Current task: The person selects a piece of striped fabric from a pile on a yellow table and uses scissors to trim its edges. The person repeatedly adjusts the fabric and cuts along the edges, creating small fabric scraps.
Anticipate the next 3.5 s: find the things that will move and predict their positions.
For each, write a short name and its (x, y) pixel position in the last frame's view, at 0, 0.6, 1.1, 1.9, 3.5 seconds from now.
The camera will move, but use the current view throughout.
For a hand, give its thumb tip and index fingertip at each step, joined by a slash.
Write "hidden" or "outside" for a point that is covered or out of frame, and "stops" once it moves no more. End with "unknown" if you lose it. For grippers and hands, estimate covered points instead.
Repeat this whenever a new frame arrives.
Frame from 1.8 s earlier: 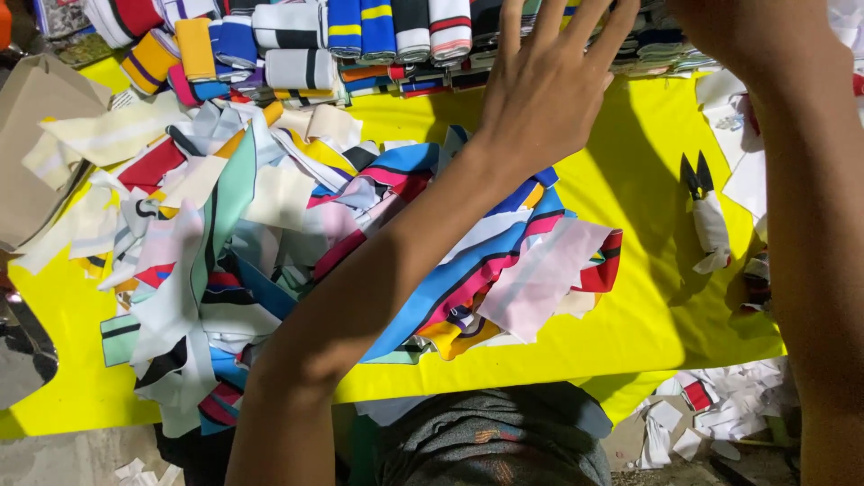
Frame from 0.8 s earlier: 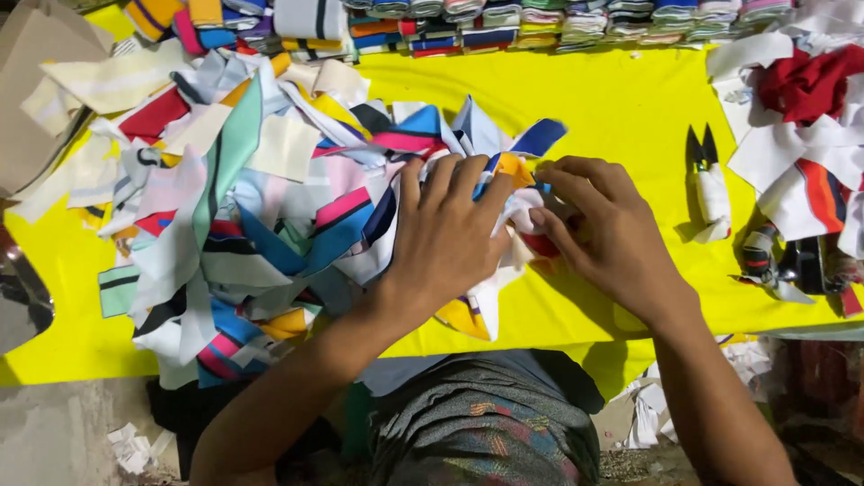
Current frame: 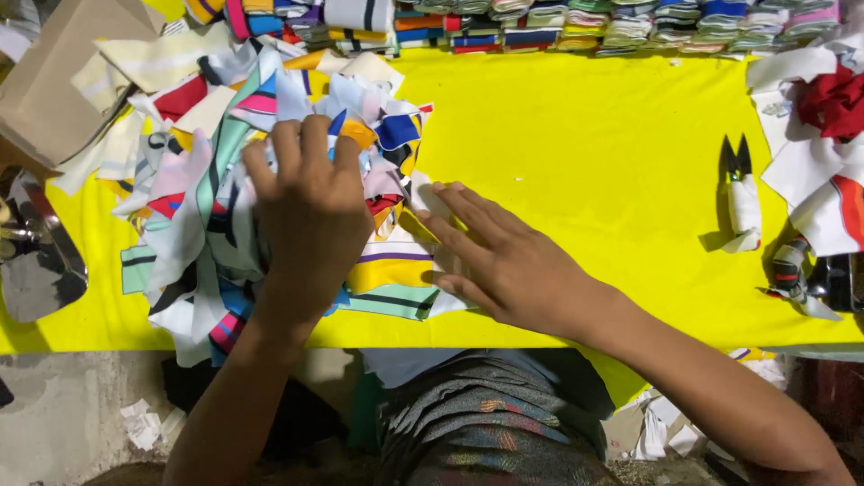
mint green striped fabric with white border: hidden outside outside outside (480, 150)
bunch of multicolored fabric scraps: (311, 209) (355, 180) stops
bunch of red and white fabric scraps: (823, 135) (823, 135) outside outside (856, 141)
left hand: (331, 148)/(342, 145) (665, 243)/(688, 212) (781, 205)/outside (776, 222)/outside unknown
right hand: (442, 285)/(422, 217) (745, 242)/(744, 205) outside outside (742, 289)/(723, 237)

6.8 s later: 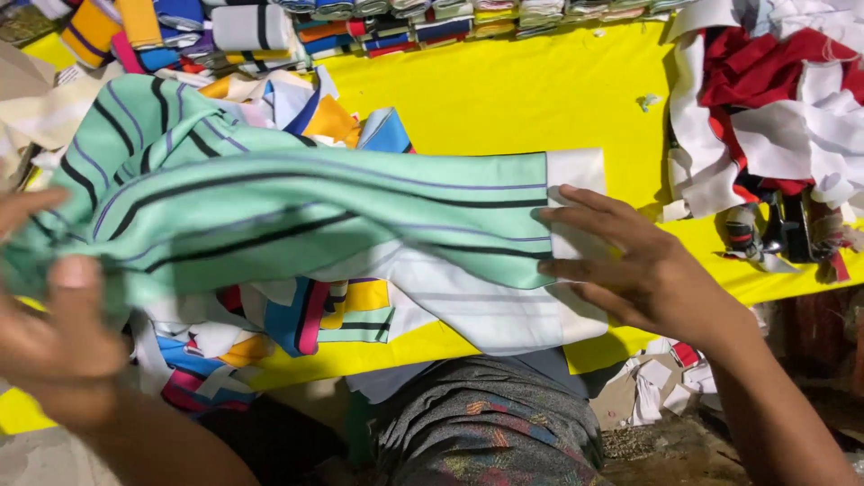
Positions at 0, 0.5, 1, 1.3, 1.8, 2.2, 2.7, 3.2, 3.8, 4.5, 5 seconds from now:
mint green striped fabric with white border: (304, 216) (315, 224) (312, 222) (304, 224) (304, 218) (297, 222) (296, 199) (291, 208) (293, 209) stops
black thread snips with white wrapped handle: hidden hidden hidden hidden hidden (686, 154) (614, 149) (611, 134) (609, 181) (614, 243) (631, 251)
bunch of red and white fabric scraps: (769, 108) (769, 108) (769, 108) (769, 108) (797, 82) (774, 73) stops
right hand: (566, 291)/(542, 265) (571, 286)/(541, 262) (717, 217)/(717, 192) (700, 195)/(693, 162) (700, 167)/(720, 143) (684, 157)/(698, 141) (624, 144)/(611, 143) (549, 144)/(572, 151) (567, 186)/(569, 110) (567, 238)/(566, 206) (583, 230)/(580, 225)

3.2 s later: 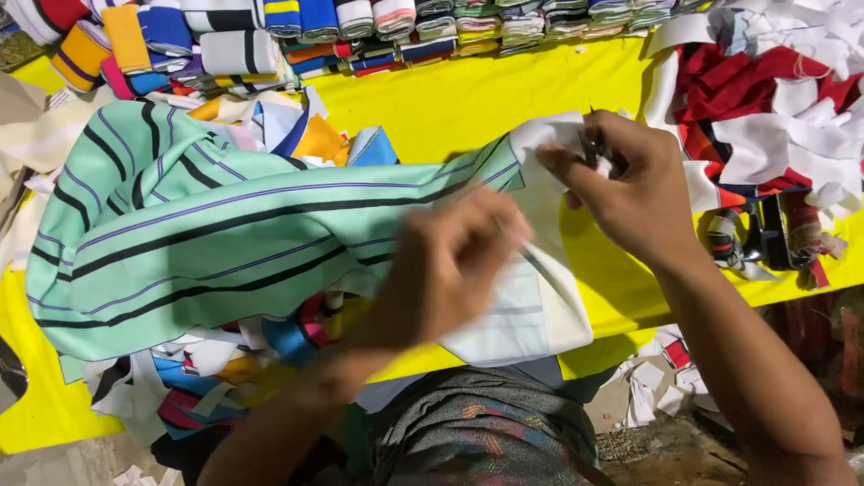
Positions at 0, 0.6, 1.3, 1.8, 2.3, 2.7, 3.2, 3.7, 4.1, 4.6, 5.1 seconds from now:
black thread snips with white wrapped handle: (601, 157) (599, 203) (606, 263) (622, 271) (628, 272) (621, 280) (620, 273) (612, 271) (609, 262) stops
left hand: (518, 228)/(523, 233) (466, 229)/(459, 239) (508, 269)/(504, 242) (529, 262)/(510, 248) (540, 268)/(541, 242) (539, 268)/(529, 246) (537, 269)/(532, 245) (537, 269)/(528, 241) (542, 272)/(517, 224) stops
right hand: (541, 166)/(563, 173) (559, 207)/(559, 134) (561, 256)/(559, 227) (576, 250)/(572, 246) (581, 256)/(579, 249) (561, 275)/(568, 259) (562, 281)/(570, 257) (591, 294)/(571, 255) (597, 273)/(571, 259) stops

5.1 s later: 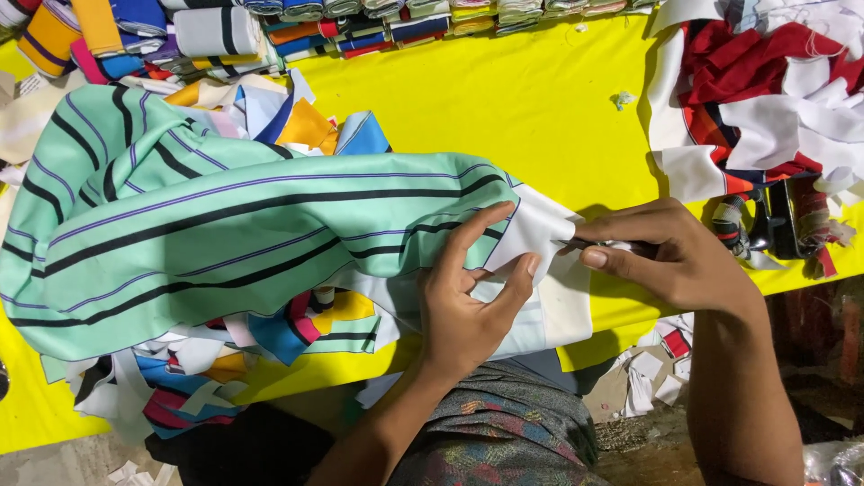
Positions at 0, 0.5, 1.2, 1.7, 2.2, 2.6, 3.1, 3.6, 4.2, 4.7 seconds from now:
black thread snips with white wrapped handle: (605, 246) (602, 244) (596, 248) (595, 245) (593, 246) (590, 245) (590, 249) (587, 249) stops
left hand: (534, 262)/(508, 213) (534, 264)/(508, 213) (534, 264)/(508, 215) (535, 265)/(510, 217) (538, 266)/(511, 216) (536, 266)/(513, 218) (537, 263)/(520, 222) (541, 267)/(525, 225) stops
right hand: (589, 259)/(567, 243) (585, 260)/(566, 243) (581, 261)/(568, 251) (576, 256)/(571, 258) (574, 257)/(594, 272) (565, 255)/(583, 271) (563, 257)/(578, 270) (561, 261)/(560, 264) (558, 257)/(572, 272) (557, 256)/(566, 269)

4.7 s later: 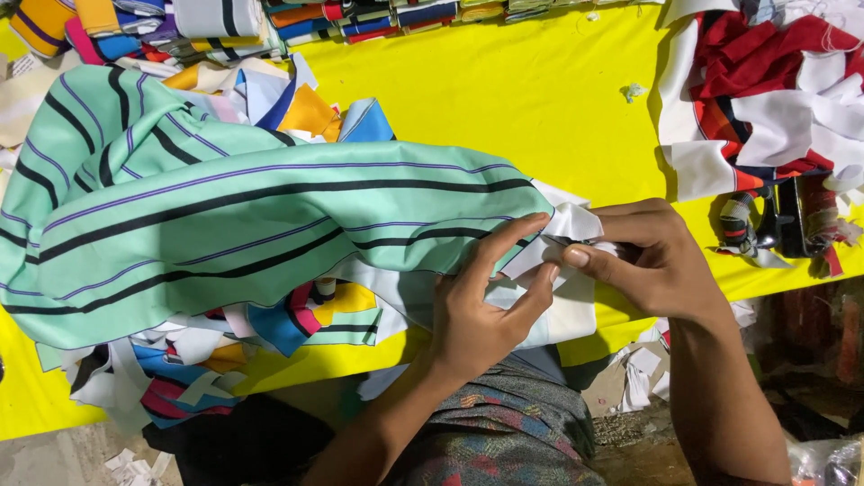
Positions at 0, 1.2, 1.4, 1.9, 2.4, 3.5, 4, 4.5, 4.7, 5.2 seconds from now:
mint green striped fabric with white border: (281, 220) (282, 219) (281, 220) (280, 221) (283, 221) (283, 224) (375, 162) (446, 114) (472, 113) (370, 159)
black thread snips with white wrapped handle: (591, 243) (591, 244) (590, 244) (593, 244) (603, 241) (644, 214) (533, 282) outside (793, 137) (598, 216)
left hand: (550, 268)/(539, 222) (553, 268)/(546, 227) (554, 268)/(546, 227) (551, 269)/(544, 226) (559, 295)/(556, 221) (558, 145)/(528, 146) unknown
right hand: (565, 251)/(573, 264) (565, 251)/(576, 269) (566, 250)/(568, 262) (567, 251)/(569, 265) (556, 253)/(567, 238) (606, 224)/(608, 187) (473, 287)/(486, 267) (799, 65)/(822, 73) (778, 70)/(808, 49) (531, 253)/(538, 204)

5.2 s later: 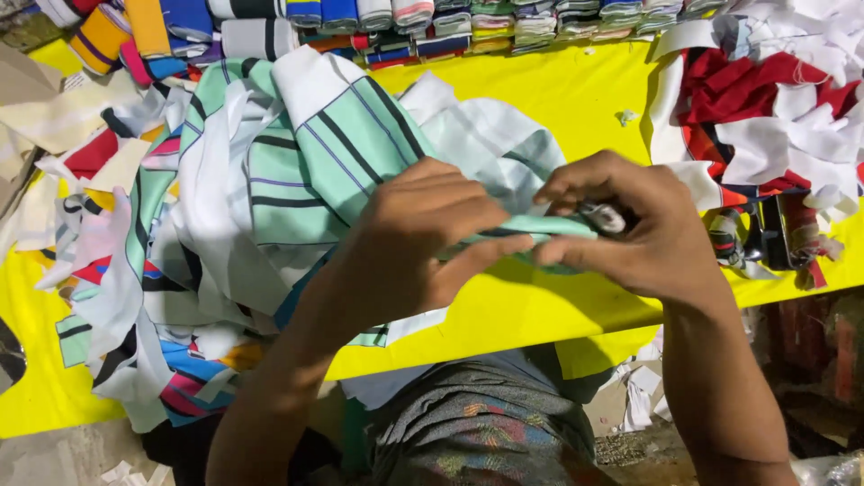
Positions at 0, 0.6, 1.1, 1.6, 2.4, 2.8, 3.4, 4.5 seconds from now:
mint green striped fabric with white border: (398, 162) (392, 181) (395, 184) (383, 205) (335, 256) (324, 223) (344, 231) (355, 226)
black thread snips with white wrapped handle: (601, 216) (596, 197) (540, 243) (538, 205) (591, 193) (658, 167) (565, 214) (583, 156)
left hand: (516, 246)/(502, 232) (262, 132)/(252, 116) (469, 270)/(457, 259) (333, 305)/(336, 284) (8, 326)/(107, 264) outside/(9, 216) (421, 238)/(426, 247) (370, 134)/(379, 129)
right hand: (540, 250)/(547, 206) (544, 211)/(555, 193) (486, 284)/(494, 237) (507, 217)/(494, 189) (565, 208)/(544, 182) (599, 193)/(625, 187) (510, 261)/(519, 229) (552, 169)/(557, 167)

